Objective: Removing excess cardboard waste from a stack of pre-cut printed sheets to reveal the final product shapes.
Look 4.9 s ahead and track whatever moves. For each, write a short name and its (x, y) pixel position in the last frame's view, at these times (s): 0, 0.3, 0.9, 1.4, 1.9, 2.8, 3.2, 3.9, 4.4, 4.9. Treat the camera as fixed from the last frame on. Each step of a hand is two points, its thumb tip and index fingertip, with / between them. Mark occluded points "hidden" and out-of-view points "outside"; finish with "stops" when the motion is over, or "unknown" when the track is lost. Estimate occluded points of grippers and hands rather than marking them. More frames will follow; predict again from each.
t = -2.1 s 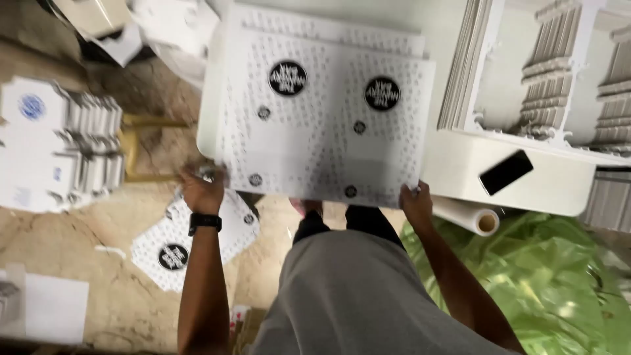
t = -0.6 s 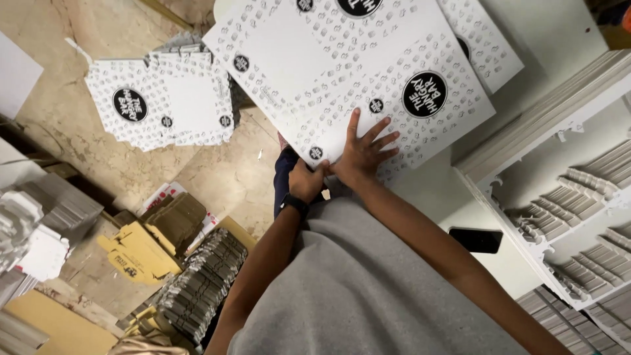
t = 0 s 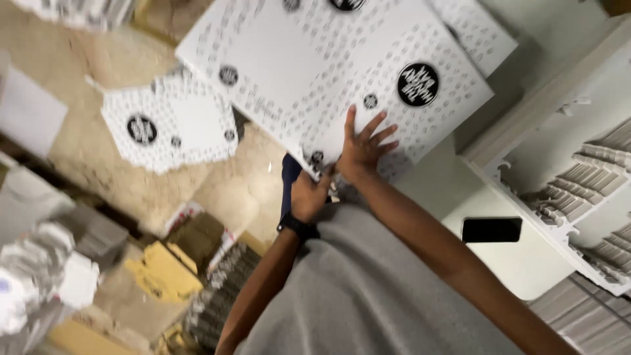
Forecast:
stack of printed die-cut cardboard sheets: (337, 64) (346, 78) (358, 62) (381, 77) (376, 74) (361, 65) (368, 62) (351, 69) (353, 70) (366, 67)
left hand: (326, 172)/(319, 173) (331, 183)/(317, 192) (355, 202)/(406, 176) (353, 193)/(403, 172) (356, 199)/(402, 174) (359, 195)/(404, 171) (369, 180)/(402, 168) (414, 121)/(416, 95) (423, 85)/(441, 56) (409, 156)/(436, 87)
right hand: (349, 142)/(352, 106) (383, 165)/(391, 159) (363, 208)/(335, 206) (366, 203)/(334, 209) (362, 197)/(343, 210) (351, 195)/(339, 218) (345, 197)/(346, 193) (444, 138)/(437, 146) (435, 132)/(435, 134) (461, 136)/(430, 132)

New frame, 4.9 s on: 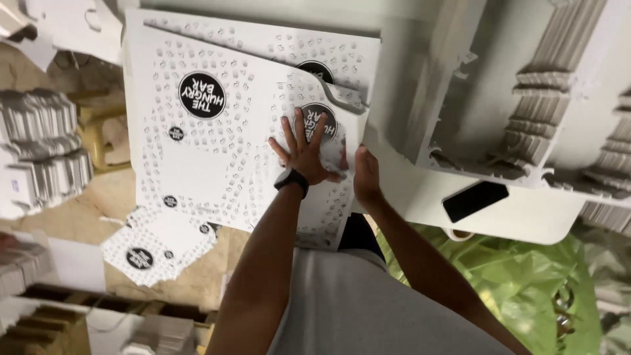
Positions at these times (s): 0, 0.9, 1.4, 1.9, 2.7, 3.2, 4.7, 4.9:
stack of printed die-cut cardboard sheets: (251, 138) (253, 140) (252, 145) (231, 147) (205, 160) (214, 149) (242, 159) (250, 158)
bundle of Hungry Bar box blanks: hidden (319, 160) (304, 167) (301, 161) (304, 161) (301, 158) (285, 174) (287, 175)
left hand: (339, 182)/(324, 115) (336, 178)/(323, 118) (290, 94)/(291, 75) (270, 138)/(263, 147) (208, 183)/(201, 193) (231, 140)/(225, 156) (206, 205)/(214, 202) (215, 211)/(217, 208)
right hand: (367, 147)/(344, 153) (366, 135)/(359, 137) (364, 157)/(371, 155) (263, 142)/(273, 164) (265, 162)/(272, 175) (267, 159)/(273, 176) (236, 221)/(258, 230) (238, 215)/(257, 223)

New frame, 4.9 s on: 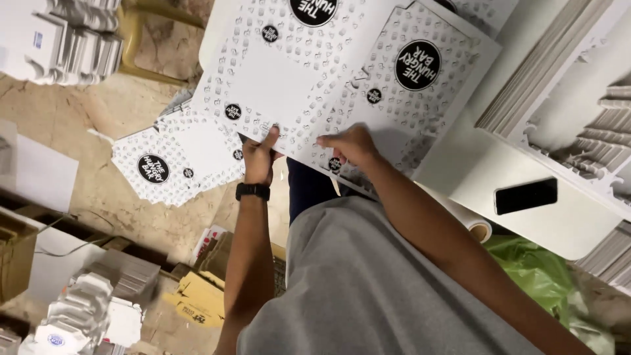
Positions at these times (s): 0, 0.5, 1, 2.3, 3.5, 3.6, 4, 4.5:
stack of printed die-cut cardboard sheets: (340, 84) (344, 90) (352, 71) (353, 39) (387, 48) (388, 42) (362, 37) (328, 58)
bundle of Hungry Bar box blanks: (396, 104) (401, 107) (408, 106) (404, 99) (393, 102) (391, 102) (430, 243) (476, 232)
left hand: (273, 135)/(271, 134) (294, 144)/(278, 138) (330, 148)/(317, 143) (305, 113)/(299, 140) (376, 165)/(339, 142) (379, 155)/(341, 138) (356, 166)/(342, 157) (350, 172)/(339, 127)
right hand: (317, 137)/(332, 153) (320, 138)/(329, 148) (315, 145)/(333, 156) (328, 151)/(335, 154) (390, 171)/(382, 171) (392, 167)/(382, 171) (481, 291)/(497, 290) (550, 207)/(561, 176)

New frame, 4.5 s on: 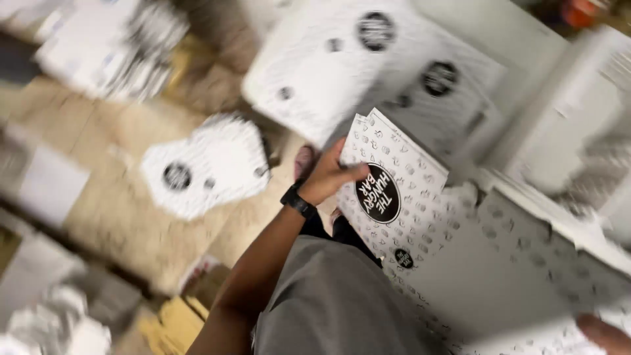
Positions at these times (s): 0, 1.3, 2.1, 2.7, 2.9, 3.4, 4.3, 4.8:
stack of printed die-cut cardboard sheets: (365, 84) (367, 84) (380, 91) (374, 81) (373, 84) (376, 81) (390, 87) (396, 92)
bundle of Hungry Bar box blanks: (478, 251) (195, 170) stops
left hand: (374, 173)/(365, 141) (275, 79)/(270, 71) (310, 140)/(302, 152) (312, 143)/(301, 150) (295, 133)/(275, 139) (291, 110)/(288, 110) (305, 98)/(291, 102) (300, 107)/(282, 122)
right hand: (541, 218)/(547, 192) (362, 198)/(370, 185) (315, 150)/(322, 94) (311, 151)/(322, 94) (315, 146)/(321, 93) (329, 120)/(330, 128) (302, 101)/(306, 111) (304, 110)/(307, 119)

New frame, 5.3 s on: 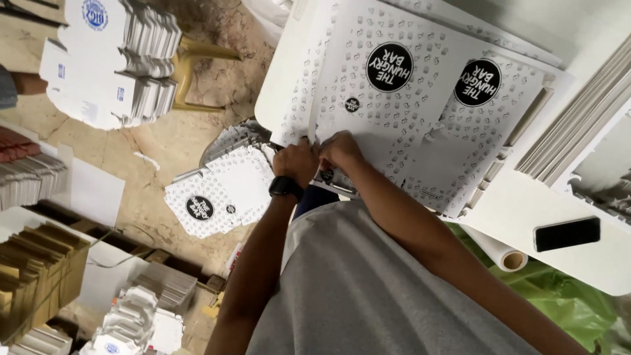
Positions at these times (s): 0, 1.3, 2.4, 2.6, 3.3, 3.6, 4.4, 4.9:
left hand: (317, 148)/(306, 154) (317, 148)/(308, 168) (308, 124)/(292, 122) (339, 72)/(330, 50) (362, 26)/(344, 36) (371, 33)/(351, 47) (374, 50)/(360, 54) (368, 36)/(356, 37)
right hand: (313, 157)/(318, 159) (317, 168)/(327, 178) (329, 151)/(340, 161) (423, 91)/(442, 93) (353, 56)/(356, 74) (354, 61)/(357, 78) (363, 50)/(366, 72) (350, 81)/(356, 100)

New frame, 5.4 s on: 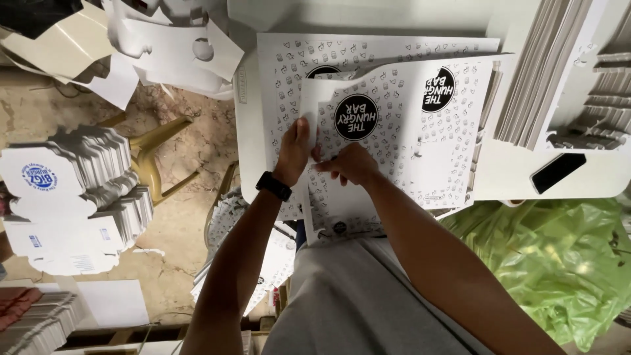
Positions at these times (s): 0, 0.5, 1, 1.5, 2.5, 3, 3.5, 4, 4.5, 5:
stack of printed die-cut cardboard sheets: (396, 148) (403, 123) (413, 133) (404, 142) (402, 149) (409, 147) (419, 146) (419, 128) (453, 120) (468, 191)
left hand: (301, 115)/(320, 135) (306, 125)/(316, 156) (323, 135)/(326, 149) (316, 179)/(297, 162) (382, 133)/(349, 111) (394, 112)/(341, 95) (401, 159)/(371, 106) (399, 157)/(365, 105) (397, 152)/(365, 109) (399, 206)/(396, 153)
right hand: (316, 166)/(330, 175) (318, 167)/(332, 174) (331, 170)/(336, 178) (320, 193)/(335, 201) (390, 108)/(406, 97) (402, 115)/(417, 125) (434, 101)/(406, 116) (455, 120)/(427, 158) (497, 124)/(453, 137) (517, 212)/(468, 212)

